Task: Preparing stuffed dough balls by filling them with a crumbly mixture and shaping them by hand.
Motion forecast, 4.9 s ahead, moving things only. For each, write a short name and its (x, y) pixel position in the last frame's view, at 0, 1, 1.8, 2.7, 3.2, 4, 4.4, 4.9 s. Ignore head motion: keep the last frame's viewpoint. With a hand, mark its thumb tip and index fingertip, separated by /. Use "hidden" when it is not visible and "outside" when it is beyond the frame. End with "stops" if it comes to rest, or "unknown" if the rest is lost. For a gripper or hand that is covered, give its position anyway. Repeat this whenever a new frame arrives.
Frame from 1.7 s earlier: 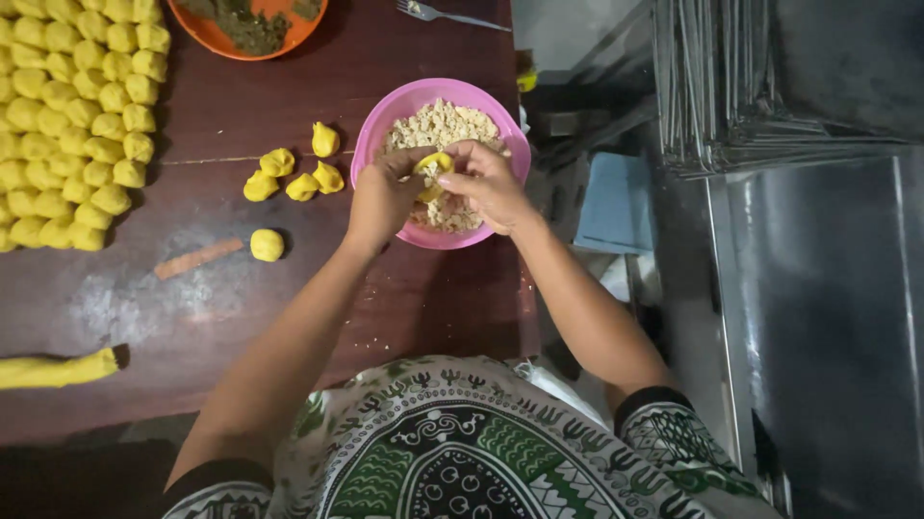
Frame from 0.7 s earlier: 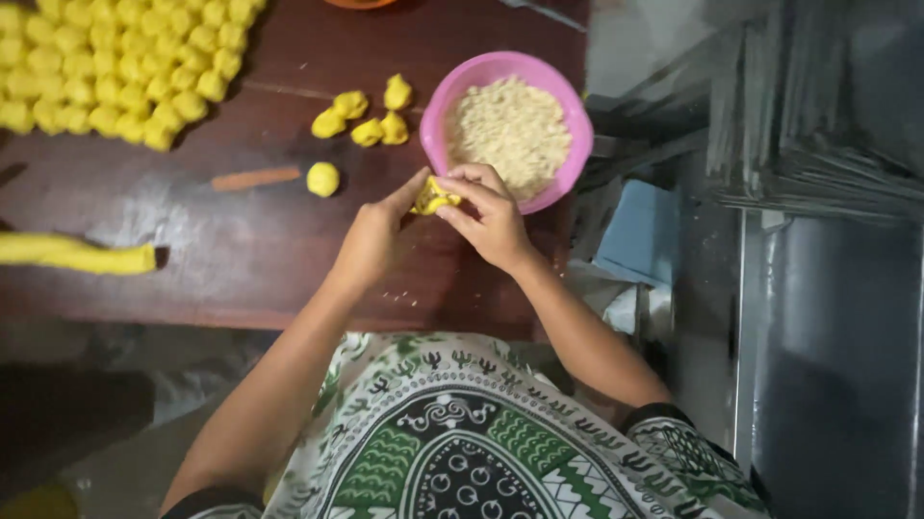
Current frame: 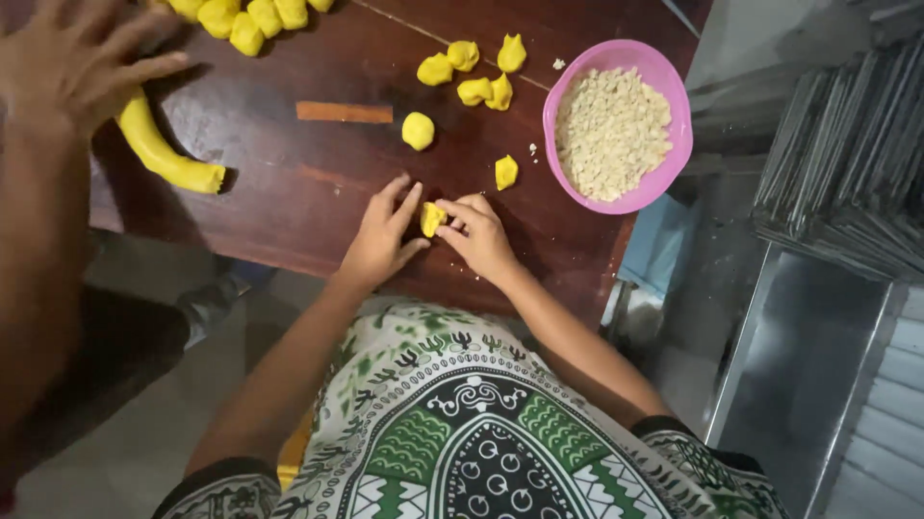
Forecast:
yellow dough piece: (432, 219) (451, 229) (454, 131) stops
yellow dough piece: (505, 173) (505, 173) (443, 200) hidden hidden (411, 255) (567, 154) (610, 103)
left hand: (424, 241)/(426, 188) (446, 223)/(446, 220) (371, 175)/(374, 143) (448, 186)/(430, 137) (438, 187)/(430, 146) (399, 251)/(403, 227) (552, 142)/(555, 129) (595, 119)/(594, 91)
right hand: (440, 229)/(440, 203) (503, 228)/(503, 209) (451, 212)/(446, 181) (567, 266)/(565, 256) (598, 216)/(602, 201) (590, 181)/(580, 175) (600, 156)/(599, 140) (613, 125)/(612, 97)

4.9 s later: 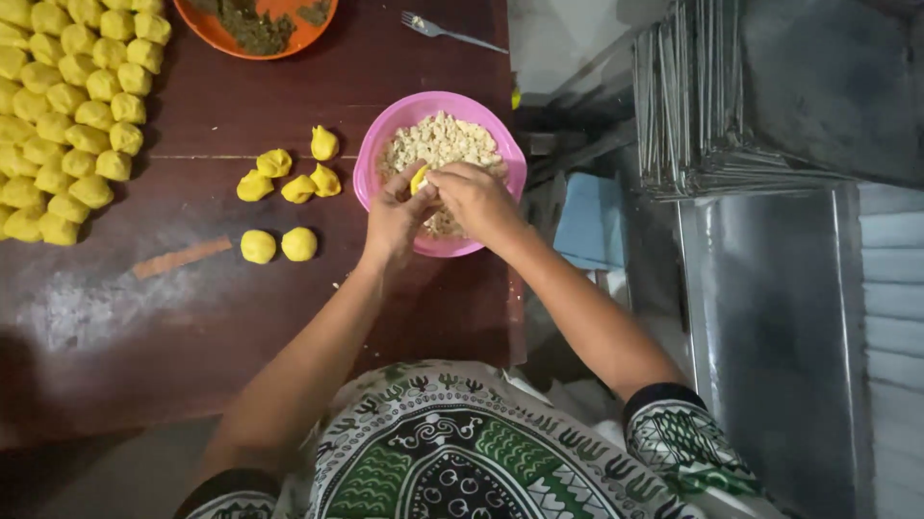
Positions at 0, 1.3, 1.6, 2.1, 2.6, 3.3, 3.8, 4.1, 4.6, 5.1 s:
yellow dough piece: (422, 180) (462, 193) (459, 202) (381, 277) (330, 322) (361, 316) (351, 318) (339, 326) (338, 289) (336, 249)
left hand: (431, 187)/(424, 162) (457, 187)/(454, 166) (450, 194)/(452, 175) (398, 285)/(386, 232) (343, 323)/(342, 284) (364, 312)/(357, 297) (361, 313)/(359, 304) (357, 311)/(347, 292) (374, 289)/(375, 263) (274, 180)/(253, 167)
right hand: (441, 191)/(428, 170) (469, 186)/(467, 175) (464, 202)/(458, 185) (410, 273)/(399, 250) (373, 315)/(367, 276) (379, 311)/(370, 298) (378, 310)/(369, 298) (381, 310)/(383, 300) (432, 299)/(426, 290) (441, 304)/(434, 294)

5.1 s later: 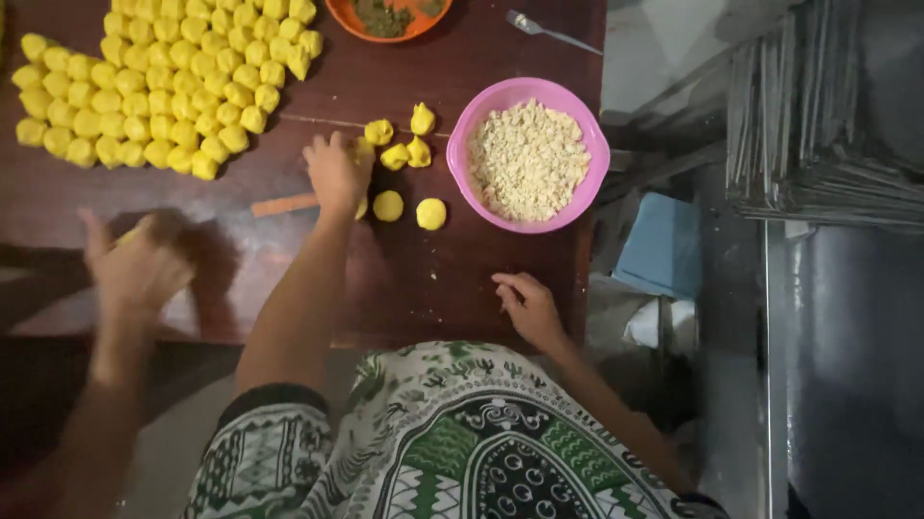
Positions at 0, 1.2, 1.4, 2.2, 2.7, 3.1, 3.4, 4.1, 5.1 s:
yellow dough piece: (358, 150) (370, 258) (373, 280) (382, 288) (440, 235) (484, 166) (492, 166) (524, 172) (522, 178)
left hand: (364, 151)/(347, 137) (403, 246)/(381, 207) (391, 224)/(363, 187) (383, 282)/(373, 262) (429, 225)/(440, 218) (476, 173)/(488, 163) (488, 167)/(491, 151) (521, 176)/(526, 156) (516, 169)/(522, 160)
right hand: (503, 290)/(497, 280) (531, 286)/(523, 276) (540, 279)/(534, 269) (485, 180)/(495, 184) (516, 182)/(512, 179) (494, 182)/(491, 156) (512, 179)/(499, 156) (537, 178)/(531, 167) (533, 182)/(532, 170)

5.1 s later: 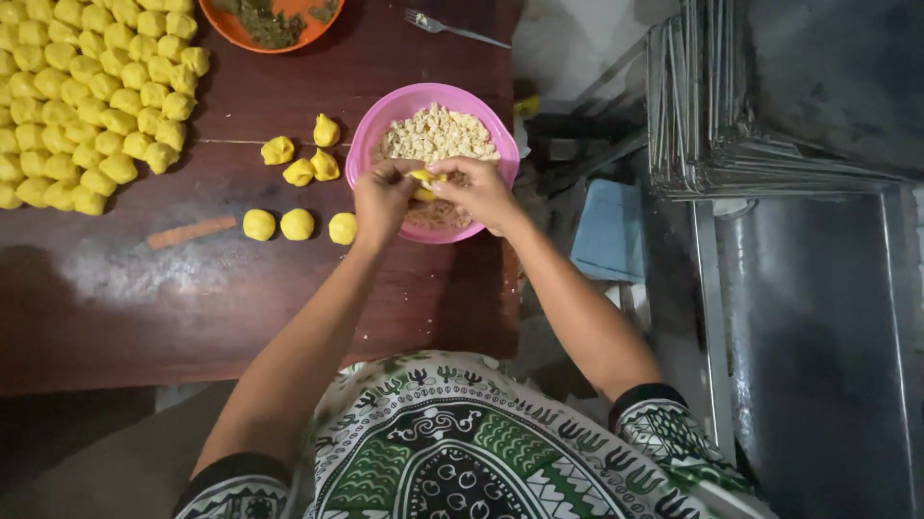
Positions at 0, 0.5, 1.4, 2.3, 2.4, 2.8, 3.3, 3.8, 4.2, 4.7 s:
yellow dough piece: (424, 183) (442, 181) (397, 212) (416, 204) (413, 203) (412, 206) (405, 220) (351, 302) stops
left hand: (416, 175)/(422, 164) (431, 197)/(426, 150) (384, 234)/(374, 205) (402, 205)/(401, 193) (400, 204)/(399, 191) (395, 204)/(396, 198) (387, 243)/(386, 212) (327, 312)/(323, 307) (321, 326)/(310, 295) (318, 318)/(319, 294)
right hand: (437, 186)/(434, 174) (459, 191)/(447, 168) (404, 217)/(391, 193) (426, 207)/(417, 192) (425, 203)/(416, 191) (420, 200)/(415, 192) (404, 237)/(398, 210) (344, 314)/(334, 291) (338, 312)/(331, 296) (357, 309)/(343, 289)

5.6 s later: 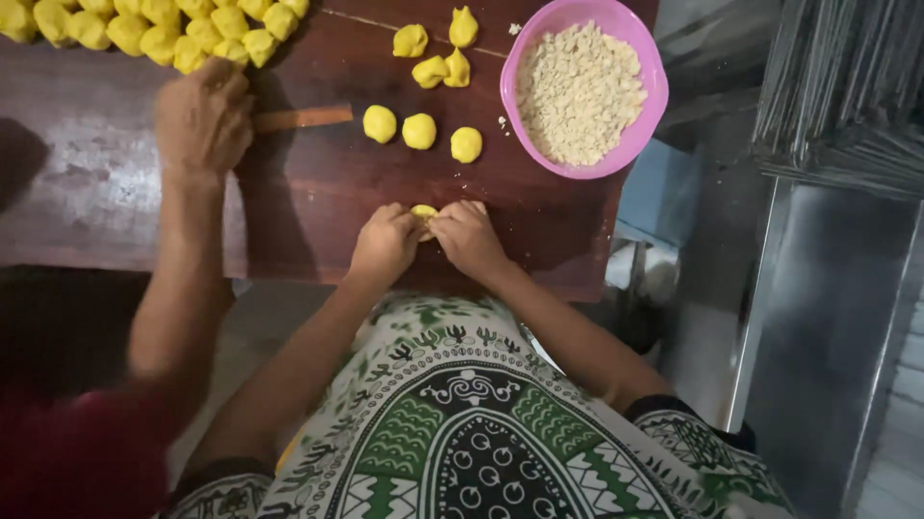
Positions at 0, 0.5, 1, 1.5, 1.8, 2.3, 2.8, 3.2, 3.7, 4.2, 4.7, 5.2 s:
yellow dough piece: (423, 221) (433, 251) (396, 158) (356, 58) stops
yellow dough piece: (410, 40) (410, 40) (410, 40) (394, 30) (381, 159) (384, 220) (386, 218) (388, 215) (390, 213) (547, 91) (545, 65) (593, 89)
left hand: (420, 230)/(415, 226) (431, 255)/(427, 244) (350, 85)/(345, 44) (395, 20)/outside (375, 159)/(375, 146) (420, 154)/(406, 106) (447, 172)/(436, 121) (410, 191)/(412, 159) (389, 209)/(383, 198) (526, 67)/(540, 68) (539, 61)/(543, 46) (582, 92)/(594, 60)
right hand: (431, 231)/(432, 227) (462, 225)/(467, 205) (494, 231)/(491, 218) (485, 230)/(484, 219) (495, 232)/(492, 221) (542, 229)/(537, 218) (565, 253)/(562, 242) (552, 94)/(560, 58) (517, 77)/(518, 55) (573, 83)/(571, 58) (591, 82)/(597, 45) (600, 93)/(592, 74)

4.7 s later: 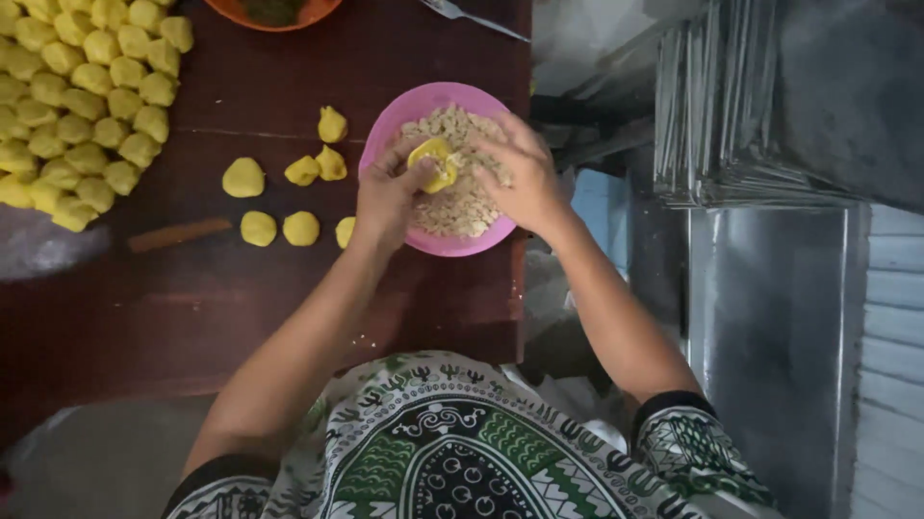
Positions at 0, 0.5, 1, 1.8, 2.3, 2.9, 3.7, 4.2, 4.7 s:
yellow dough piece: (432, 164) (477, 177) (425, 207) (323, 313) (335, 305) (332, 301) (303, 203) (282, 133) (282, 133)
yellow dough piece: (302, 170) (302, 170) (302, 170) (302, 170) (302, 170) (302, 170) (302, 170) (301, 267) (290, 312)
left hand: (428, 159)/(432, 142) (471, 179)/(478, 148) (419, 201)/(419, 179) (336, 318)/(321, 308) (337, 322)/(324, 286) (328, 303)/(315, 296) (308, 148)/(311, 121) (287, 258)/(278, 249) (303, 312)/(276, 295)
right hand: (476, 170)/(472, 142) (489, 175)/(482, 158) (438, 229)/(430, 191) (345, 312)/(330, 300) (352, 303)/(342, 287) (341, 302)/(341, 293) (422, 300)/(419, 289) (424, 287)/(419, 276) (435, 296)/(427, 290)

